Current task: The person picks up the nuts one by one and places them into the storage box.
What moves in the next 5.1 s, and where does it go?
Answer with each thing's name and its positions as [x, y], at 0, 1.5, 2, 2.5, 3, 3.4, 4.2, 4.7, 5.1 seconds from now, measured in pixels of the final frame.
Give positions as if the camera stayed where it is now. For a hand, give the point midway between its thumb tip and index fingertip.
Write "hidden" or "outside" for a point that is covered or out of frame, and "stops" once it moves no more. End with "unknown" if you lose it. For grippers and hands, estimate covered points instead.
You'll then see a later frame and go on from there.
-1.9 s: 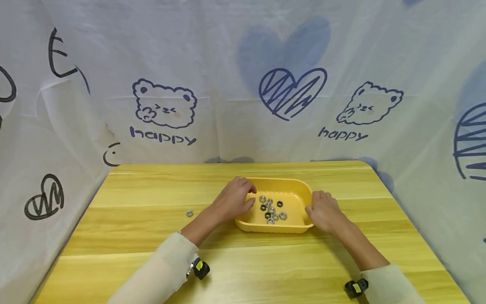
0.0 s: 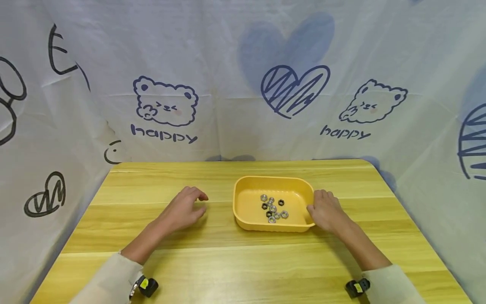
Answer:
silver metal nut: hidden [190, 211] [190, 211] [194, 207] [200, 201] [206, 194] [227, 186] [243, 184] [253, 184]
left hand: [207, 201] [194, 209] [194, 210] [197, 206] [203, 200] [208, 193] [228, 187] [243, 185] [252, 185]

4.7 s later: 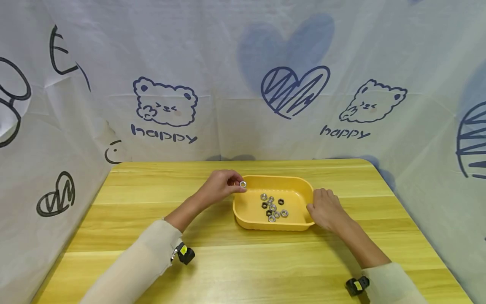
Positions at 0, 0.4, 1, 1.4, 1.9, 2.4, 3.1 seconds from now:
silver metal nut: [243, 184] [252, 185] [262, 187] [271, 191] [278, 199] [281, 203] [281, 208]
left hand: [243, 185] [252, 186] [261, 188] [269, 190] [276, 197] [278, 201] [279, 205]

